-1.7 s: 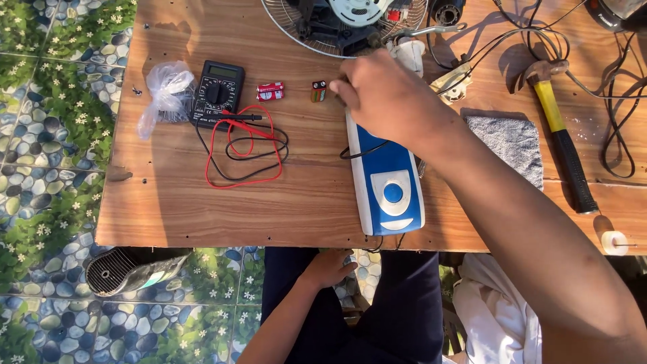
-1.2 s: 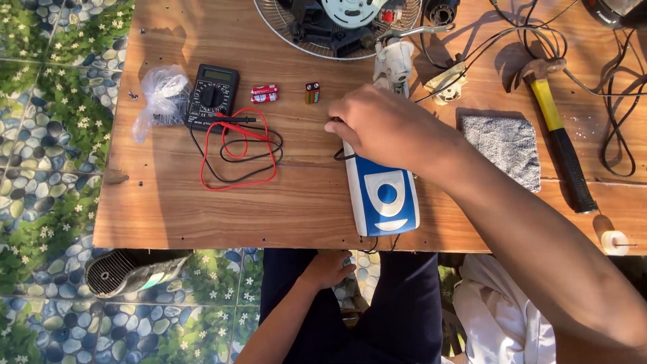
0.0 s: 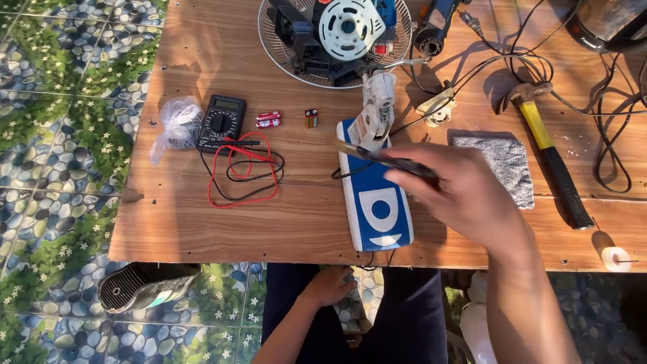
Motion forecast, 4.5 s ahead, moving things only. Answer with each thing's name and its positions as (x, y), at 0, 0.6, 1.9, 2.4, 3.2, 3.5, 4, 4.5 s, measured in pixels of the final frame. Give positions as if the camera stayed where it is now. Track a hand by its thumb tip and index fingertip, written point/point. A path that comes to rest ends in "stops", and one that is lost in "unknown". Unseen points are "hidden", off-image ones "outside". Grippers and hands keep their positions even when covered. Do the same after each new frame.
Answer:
black-handled paintbrush: (384, 161) (414, 181) (409, 181) (411, 178) (417, 204) (430, 167) (438, 178) (439, 153)
left hand: (358, 282)/(353, 272) (357, 280)/(352, 272) (367, 291)/(362, 293) (351, 308)/(353, 300) (348, 281)/(344, 284) (347, 280)/(345, 283) (347, 277)/(345, 274) (345, 277)/(345, 274)
right hand: (389, 184)/(380, 153) (443, 172)/(432, 183) (440, 167)/(432, 173) (446, 164)/(435, 173) (445, 182)/(436, 193) (465, 161)/(452, 166) (469, 157)/(456, 170) (478, 143)/(459, 150)

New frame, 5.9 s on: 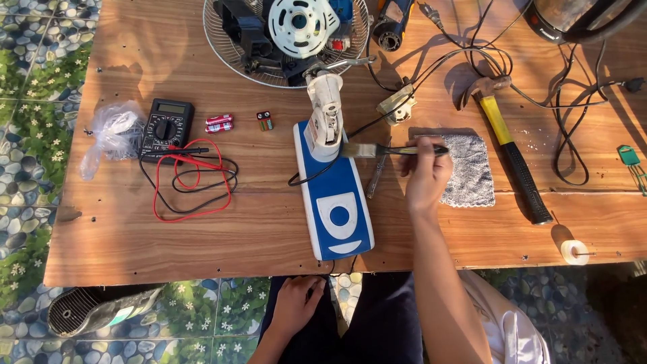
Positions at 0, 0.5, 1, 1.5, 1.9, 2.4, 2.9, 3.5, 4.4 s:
black-handled paintbrush: (392, 151) (397, 187) (405, 190) (516, 203) (394, 176) (387, 179) (355, 177) (369, 181) (379, 203)
right hand: (424, 139)/(409, 148) (426, 161)/(416, 175) (435, 162)/(422, 177) (601, 149)/(618, 71) (427, 160)/(412, 171) (421, 168)/(409, 174) (383, 168)/(371, 172) (402, 165)/(388, 174) (409, 177)/(396, 194)

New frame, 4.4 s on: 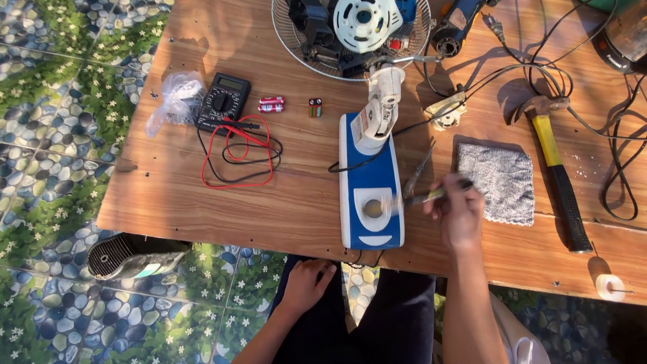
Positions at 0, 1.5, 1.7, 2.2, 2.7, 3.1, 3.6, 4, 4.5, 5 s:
black-handled paintbrush: (414, 199) (435, 190) (434, 173) (442, 179) (440, 129) (440, 141) (450, 199) (448, 214) (451, 195) (454, 198)
right hand: (450, 178)/(434, 192) (467, 163)/(454, 177) (471, 157)/(454, 170) (467, 146)/(457, 165) (478, 108)/(462, 123) (472, 122)/(458, 134) (486, 177)/(474, 190) (473, 183)/(464, 199) (486, 179)/(474, 192) (491, 182)/(480, 196)

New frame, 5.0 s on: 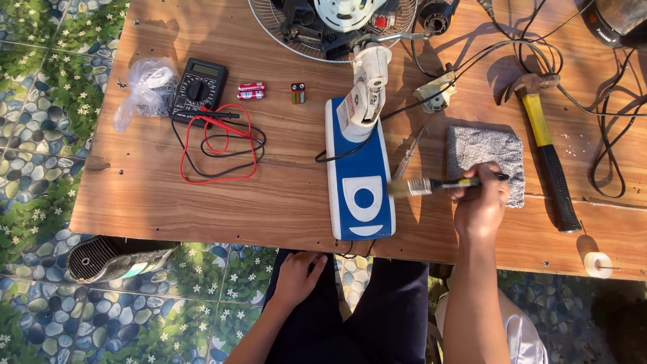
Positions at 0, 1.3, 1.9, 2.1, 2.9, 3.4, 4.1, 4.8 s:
black-handled paintbrush: (445, 184) (395, 181) (343, 166) (337, 147) (429, 238) (382, 204) (387, 168) (386, 158)
left hand: (323, 258)/(324, 260) (322, 260)/(322, 262) (322, 259)/(321, 260) (322, 258)/(318, 265) (325, 262)/(324, 266) (326, 293)/(327, 289) (344, 281)/(341, 273) (367, 289)/(357, 293)
right hand: (482, 167)/(471, 181) (430, 171)/(420, 181) (352, 195)/(344, 177) (335, 176)/(329, 152) (464, 273)/(450, 252) (401, 213)/(390, 210) (413, 157)/(404, 164) (406, 152)/(400, 156)

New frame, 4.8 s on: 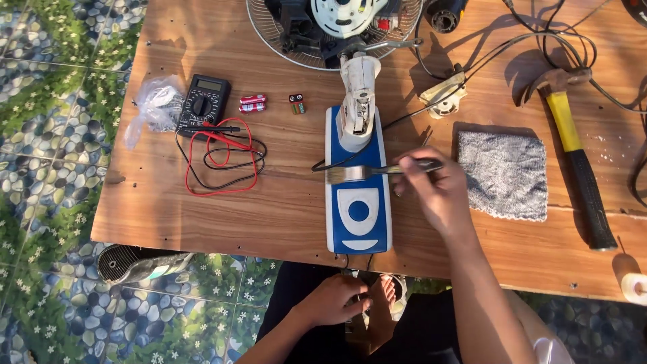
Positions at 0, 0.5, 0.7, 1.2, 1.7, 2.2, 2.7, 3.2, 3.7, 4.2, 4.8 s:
black-handled paintbrush: (382, 171) (394, 173) (384, 173) (396, 167) (381, 166) (382, 171) (379, 173) (373, 170) (431, 151) (431, 124) (413, 133)
left hand: (371, 302)/(362, 305) (412, 302)/(403, 303) (405, 320)/(396, 305) (265, 354)/(289, 341) (406, 360)/(404, 347) (403, 308)/(391, 276) (327, 178)/(320, 117) (327, 181)/(323, 114) (328, 183)/(326, 114) (329, 185)/(326, 119) (329, 183)/(325, 120)
right hand: (403, 165)/(398, 168) (426, 154)/(408, 164) (413, 168)/(399, 171) (429, 164)/(413, 161) (412, 165)/(400, 163) (413, 174)/(403, 169) (410, 176)/(399, 172) (402, 175)/(392, 169) (471, 132)/(457, 143) (472, 116)/(454, 123) (446, 129)/(429, 135)

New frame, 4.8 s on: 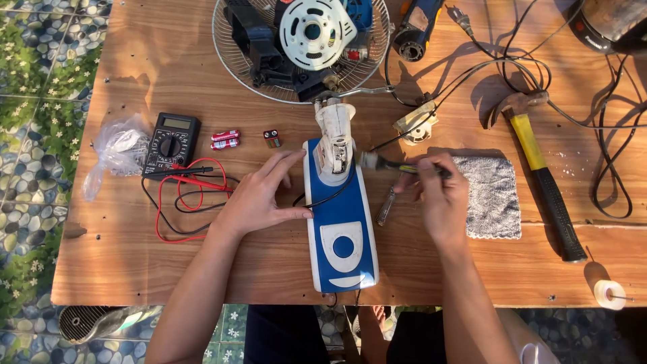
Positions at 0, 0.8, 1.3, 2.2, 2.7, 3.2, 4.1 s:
black-handled paintbrush: (394, 166) (414, 185) (416, 218) (428, 229) (425, 214) (417, 199) (426, 231)
right hand: (426, 162)/(409, 167) (451, 161)/(432, 174) (452, 189)/(434, 202) (456, 196)/(439, 210) (464, 189)/(441, 201) (459, 188)/(437, 196) (453, 203)/(436, 217)

